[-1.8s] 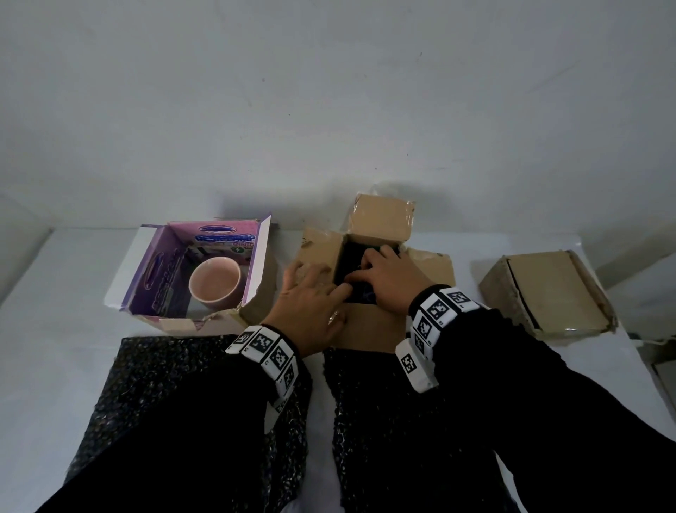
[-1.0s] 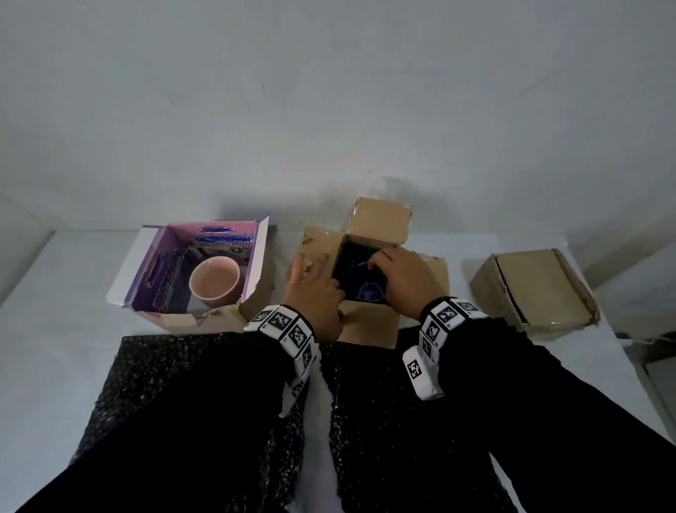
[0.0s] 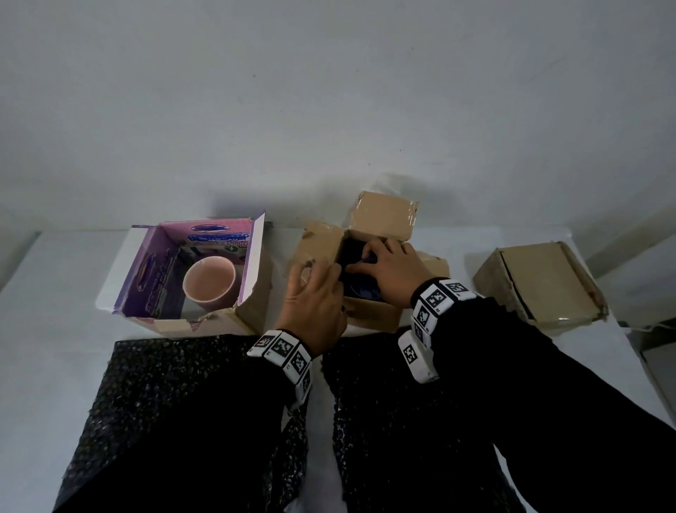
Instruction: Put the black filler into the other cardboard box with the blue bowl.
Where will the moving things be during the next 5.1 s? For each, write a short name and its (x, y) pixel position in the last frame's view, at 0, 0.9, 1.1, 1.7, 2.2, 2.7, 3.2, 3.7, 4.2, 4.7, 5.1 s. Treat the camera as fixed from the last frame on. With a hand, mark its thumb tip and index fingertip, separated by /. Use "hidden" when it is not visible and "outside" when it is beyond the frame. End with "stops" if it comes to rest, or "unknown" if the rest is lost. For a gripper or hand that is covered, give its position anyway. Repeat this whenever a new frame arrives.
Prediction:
black bubble wrap sheet: (404, 423) (407, 436) (405, 441) (427, 451) (407, 373) (382, 314) (386, 246) (379, 249) (378, 249) (372, 253) (368, 252)
left hand: (341, 319)/(328, 302) (348, 332)/(353, 305) (368, 363)/(367, 324) (400, 378)/(412, 357) (390, 325)/(393, 310) (358, 304)/(363, 286) (362, 238)/(363, 230) (357, 261)/(354, 260) (357, 259)/(353, 258) (350, 259)/(346, 259) (352, 282)/(339, 273)
right hand: (363, 278)/(343, 261) (418, 390)/(436, 370) (431, 418)/(434, 392) (453, 377)/(440, 351) (441, 352)/(440, 342) (406, 305)/(410, 316) (416, 269)/(409, 257) (389, 270)/(400, 266) (386, 260)/(393, 260) (392, 271)/(395, 260) (393, 277)/(395, 275)

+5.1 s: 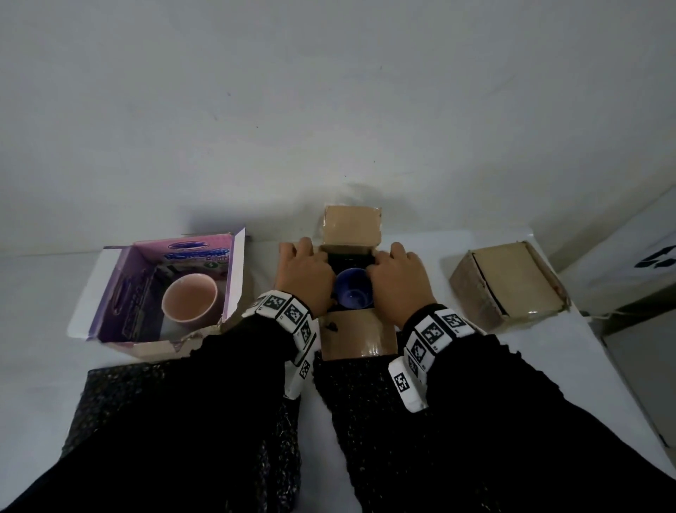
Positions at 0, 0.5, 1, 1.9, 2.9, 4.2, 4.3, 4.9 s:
left hand: (335, 291)/(322, 283) (326, 292)/(319, 291) (335, 285)/(338, 280) (330, 290)/(322, 283) (357, 310)/(323, 306) (327, 298)/(322, 276) (323, 297)/(326, 275) (331, 295)/(329, 285)
right hand: (375, 284)/(376, 282) (370, 287)/(375, 286) (368, 282)/(359, 266) (387, 293)/(391, 293) (355, 308)/(390, 323) (364, 289)/(356, 287) (357, 289)/(343, 292) (347, 299)/(335, 300)

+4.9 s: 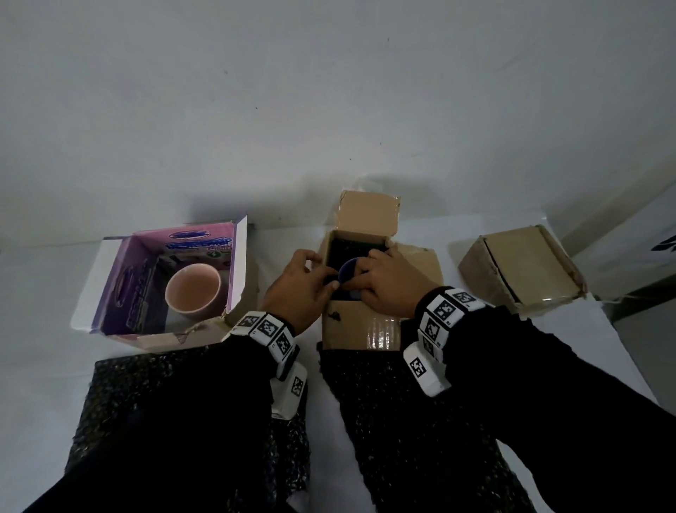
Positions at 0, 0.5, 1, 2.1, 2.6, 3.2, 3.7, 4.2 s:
small brown cardboard box with taped flaps: (360, 278) (356, 269) (368, 316) stops
black bubble wrap sheet: (407, 432) (407, 432) (418, 461) (387, 283) (367, 243) (352, 240) (363, 278) (361, 270)
left hand: (337, 284)/(335, 274) (347, 315)/(338, 278) (363, 363)/(356, 326) (266, 176)/(286, 129) (338, 283)/(337, 267) (336, 332)/(330, 317) (361, 341)/(343, 334) (363, 324)/(352, 318)
right hand: (354, 288)/(341, 288) (380, 309)/(381, 286) (429, 379)/(454, 338) (436, 142)/(456, 140) (420, 253)/(425, 225) (388, 315)/(387, 292) (383, 336)/(398, 334) (392, 331)/(398, 325)

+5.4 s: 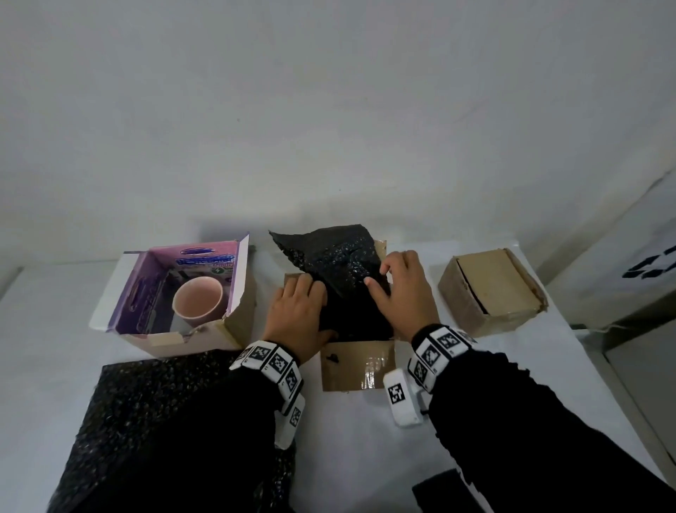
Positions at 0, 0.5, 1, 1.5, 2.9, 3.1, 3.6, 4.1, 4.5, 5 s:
black bubble wrap sheet: (340, 273) (348, 281) (356, 284) (348, 298) (352, 311) stops
left hand: (339, 333)/(323, 302) (323, 286)/(330, 271) (337, 312)/(339, 284) (342, 311)/(328, 303) (324, 302)/(321, 303) (329, 298)/(328, 300) (330, 311)/(331, 308) (329, 330)/(321, 328) (332, 321)/(324, 323) (332, 337)/(327, 333)
right hand: (370, 278)/(383, 275) (381, 305)/(366, 283) (373, 320)/(374, 311) (361, 305)/(360, 299) (387, 305)/(382, 307) (385, 323)/(387, 319) (372, 315)/(370, 314) (367, 351)/(367, 321) (362, 346)/(368, 319) (357, 334)/(370, 321)

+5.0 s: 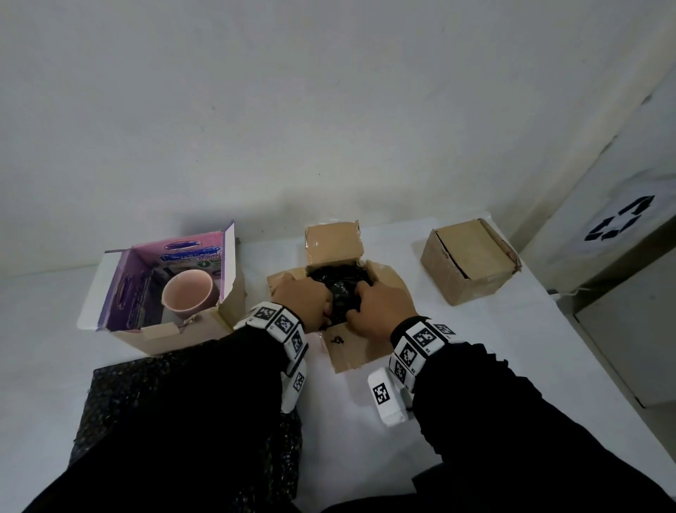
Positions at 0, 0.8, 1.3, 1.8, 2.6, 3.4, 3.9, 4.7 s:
black bubble wrap sheet: (341, 290) (340, 291) (337, 295) (335, 297) (344, 294) (332, 304) (339, 295) (345, 295)
left hand: (325, 314)/(320, 312) (334, 312)/(318, 289) (336, 310)/(321, 298) (331, 302)/(319, 300) (334, 312)/(317, 317) (325, 343)/(311, 335) (321, 341)/(326, 325) (335, 331)/(328, 329)
right hand: (349, 308)/(360, 296) (362, 291)/(357, 280) (351, 310)/(342, 279) (345, 308)/(345, 286) (368, 302)/(376, 305) (318, 294)/(312, 296) (347, 278)/(338, 276) (379, 337)/(381, 331)

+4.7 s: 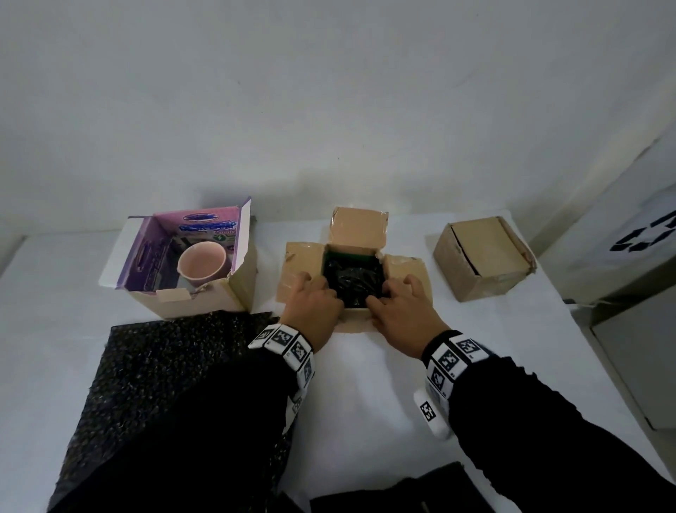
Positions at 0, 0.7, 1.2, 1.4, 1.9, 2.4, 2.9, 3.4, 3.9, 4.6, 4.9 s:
small brown cardboard box with taped flaps: (354, 281) (352, 278) (352, 281) (351, 279) (352, 281) (357, 270) (356, 270) (357, 275) (360, 277) (381, 254) (380, 249)
left hand: (339, 314)/(333, 311) (335, 313)/(321, 302) (329, 290)/(292, 256) (326, 256)/(287, 230) (330, 317)/(342, 273) (346, 301)/(334, 297) (340, 292)/(321, 279) (349, 290)/(326, 282) (341, 304)/(330, 263) (357, 276)/(350, 255) (322, 292)/(321, 283)
right hand: (382, 325)/(385, 319) (373, 320)/(384, 305) (402, 287)/(430, 270) (409, 280)/(412, 279) (365, 273)/(365, 270) (379, 309)/(377, 284) (366, 233)/(383, 222) (357, 268)/(353, 270) (362, 314)/(358, 278) (402, 282)/(391, 274) (374, 277)/(371, 275)

